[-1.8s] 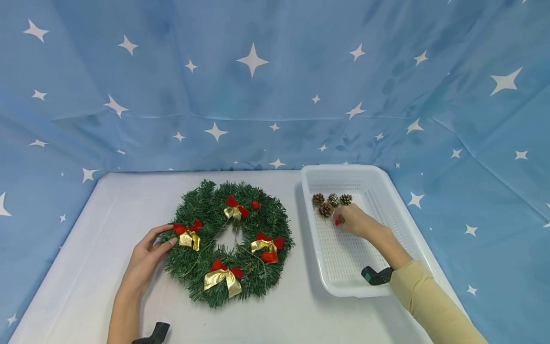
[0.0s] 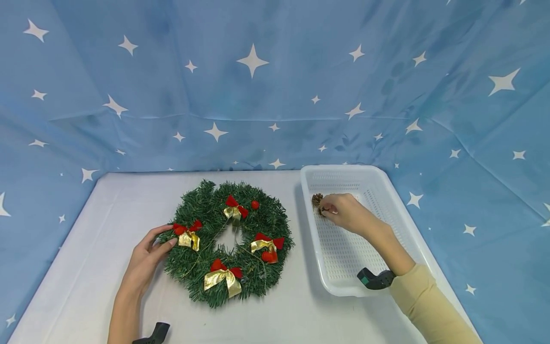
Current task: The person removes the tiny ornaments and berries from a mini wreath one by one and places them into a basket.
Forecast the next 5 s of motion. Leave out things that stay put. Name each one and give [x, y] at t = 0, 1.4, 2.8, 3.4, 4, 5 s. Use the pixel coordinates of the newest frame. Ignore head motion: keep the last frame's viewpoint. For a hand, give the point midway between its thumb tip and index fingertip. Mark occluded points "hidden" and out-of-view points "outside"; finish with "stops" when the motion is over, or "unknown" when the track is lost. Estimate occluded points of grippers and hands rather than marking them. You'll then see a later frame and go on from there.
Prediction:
right hand: [325, 212] [297, 220] [268, 253] [267, 259] stops

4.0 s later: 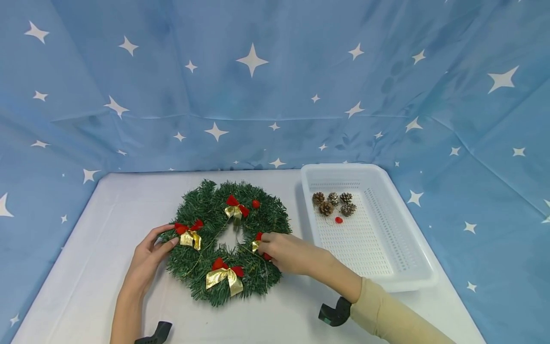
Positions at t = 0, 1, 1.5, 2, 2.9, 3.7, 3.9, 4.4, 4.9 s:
small red berry ornament: [266, 256] [267, 252] [269, 246] [275, 241] [289, 232] [300, 225] [303, 222] [308, 221] [314, 219]
right hand: [271, 260] [270, 257] [272, 251] [275, 246] [290, 237] [302, 230] [305, 228] [309, 225] [315, 223]

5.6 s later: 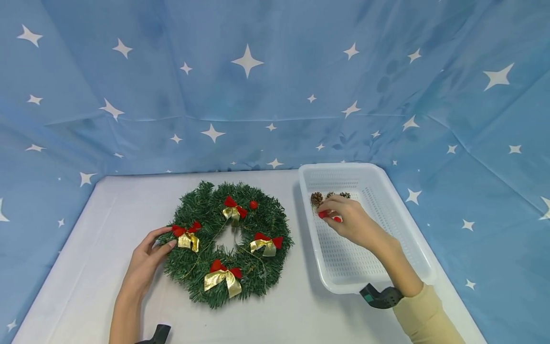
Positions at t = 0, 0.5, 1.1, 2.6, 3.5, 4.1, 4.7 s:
small red berry ornament: [324, 214] [329, 212] [330, 215] [321, 222] stops

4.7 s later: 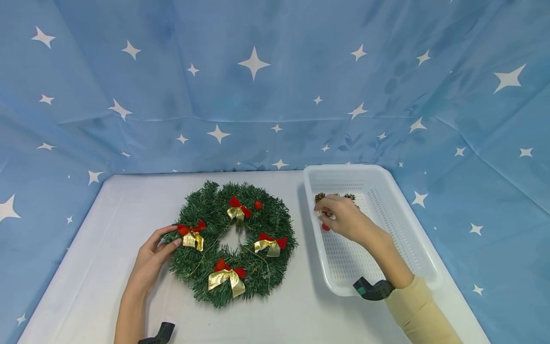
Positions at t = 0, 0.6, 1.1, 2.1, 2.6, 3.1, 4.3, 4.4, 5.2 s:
right hand: [322, 215] [308, 215] [296, 214] [268, 213] [260, 209] stops

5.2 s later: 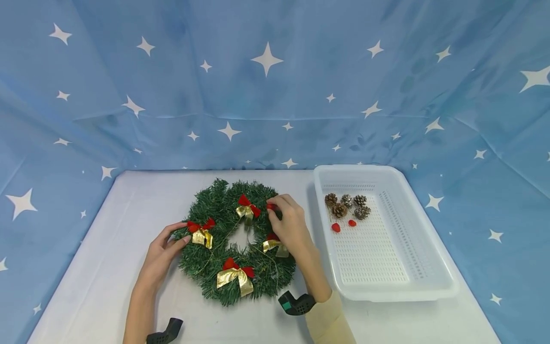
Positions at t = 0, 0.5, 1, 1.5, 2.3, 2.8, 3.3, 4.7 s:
small red berry ornament: [271, 206] [273, 206] [279, 205] [287, 207] [313, 212] [328, 215] [340, 217] [353, 217]
right hand: [271, 207] [273, 206] [279, 205] [287, 209] [313, 213] [328, 216] [341, 218] [352, 220]

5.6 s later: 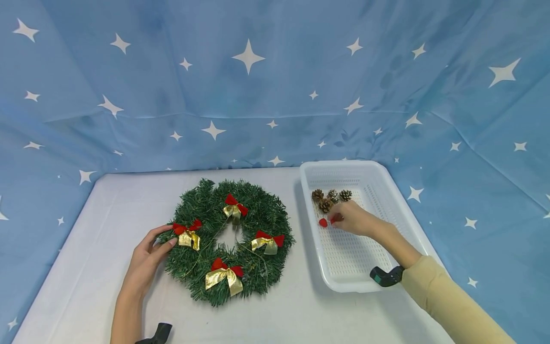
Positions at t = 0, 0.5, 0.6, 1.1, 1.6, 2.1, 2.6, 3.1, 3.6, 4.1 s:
right hand: [334, 224] [334, 226] [335, 226] [335, 227] [336, 226] [337, 222] [337, 216] [332, 214] [326, 214] [316, 215]

